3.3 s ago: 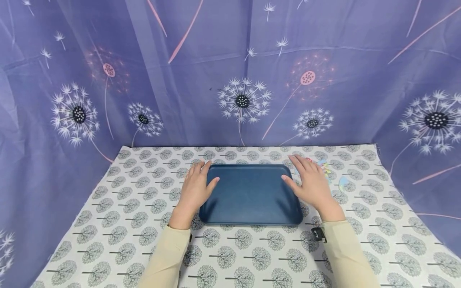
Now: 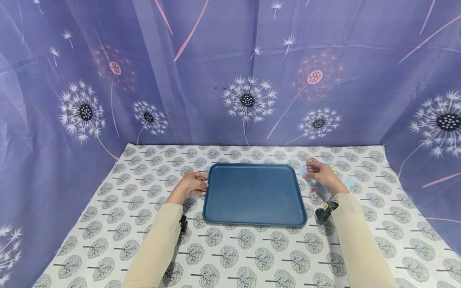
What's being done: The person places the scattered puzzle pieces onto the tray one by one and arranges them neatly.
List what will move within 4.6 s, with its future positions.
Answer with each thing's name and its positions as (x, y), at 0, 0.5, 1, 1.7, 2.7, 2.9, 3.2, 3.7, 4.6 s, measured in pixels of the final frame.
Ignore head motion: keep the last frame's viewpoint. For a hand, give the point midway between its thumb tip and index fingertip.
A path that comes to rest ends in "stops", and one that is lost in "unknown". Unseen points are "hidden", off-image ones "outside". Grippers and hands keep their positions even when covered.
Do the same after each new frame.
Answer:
light blue puzzle piece: (304, 170) (304, 170) (304, 169) (304, 169) (279, 157) (273, 155) (263, 157) (245, 162) (216, 173)
right hand: (308, 168) (307, 169) (306, 169) (308, 165) (285, 153) (279, 154) (269, 155) (250, 158) (221, 170)

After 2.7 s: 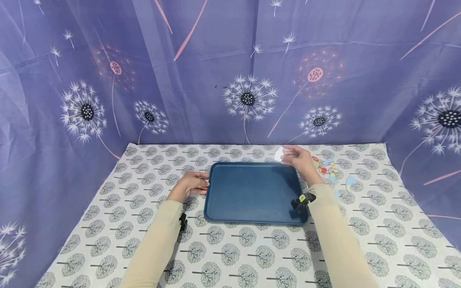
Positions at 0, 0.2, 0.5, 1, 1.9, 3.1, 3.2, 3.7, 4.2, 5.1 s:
light blue puzzle piece: (279, 155) (273, 154) (264, 155) (245, 160) (217, 172) stops
right hand: (286, 152) (280, 152) (269, 154) (250, 157) (222, 169) (221, 171) (221, 170) (226, 167) (238, 160) (279, 145)

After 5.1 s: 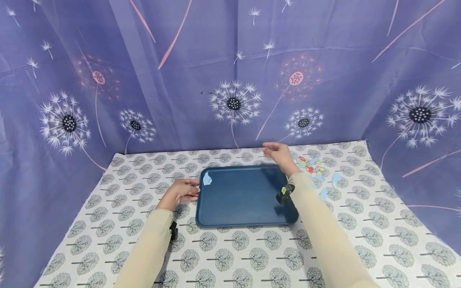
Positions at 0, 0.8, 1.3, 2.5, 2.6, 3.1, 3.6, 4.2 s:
right hand: (266, 147) (302, 148) (307, 156) (306, 161) (306, 161) (306, 160) stops

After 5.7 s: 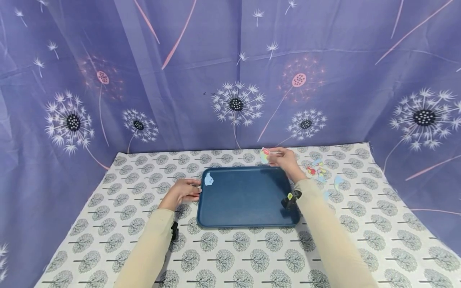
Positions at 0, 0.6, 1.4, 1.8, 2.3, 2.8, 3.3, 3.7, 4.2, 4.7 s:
green and red puzzle piece: (265, 156) (246, 159) (229, 167) (223, 171) (218, 175) stops
right hand: (271, 154) (252, 158) (235, 166) (228, 169) (223, 173) (222, 174) (223, 175) (225, 170) (237, 161) (261, 153)

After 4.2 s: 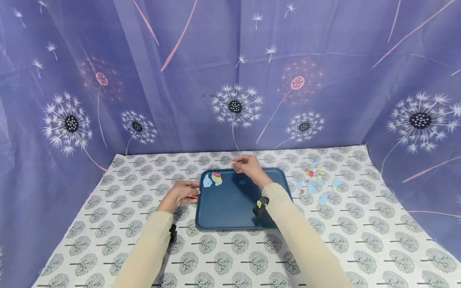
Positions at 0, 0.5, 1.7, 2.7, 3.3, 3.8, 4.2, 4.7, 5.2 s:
red and yellow puzzle piece: (310, 173) (310, 173) (310, 173) (310, 173) (312, 172) (310, 171) (308, 169) (298, 163) (282, 161)
right hand: (235, 163) (260, 155) (314, 164) (315, 172) (314, 172) (313, 169) (311, 167) (302, 162) (286, 159)

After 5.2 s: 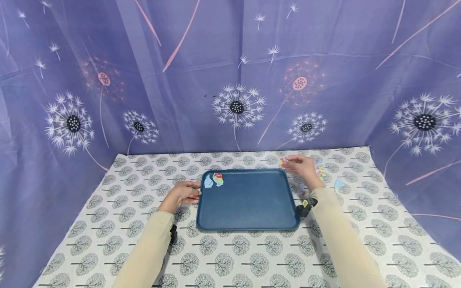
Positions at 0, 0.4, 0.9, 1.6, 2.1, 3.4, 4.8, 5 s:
red and yellow puzzle piece: (284, 162) (273, 164) (259, 165) (240, 170) (232, 174) (228, 178) stops
right hand: (288, 161) (277, 162) (262, 163) (244, 168) (236, 172) (232, 176) (280, 159) (291, 161)

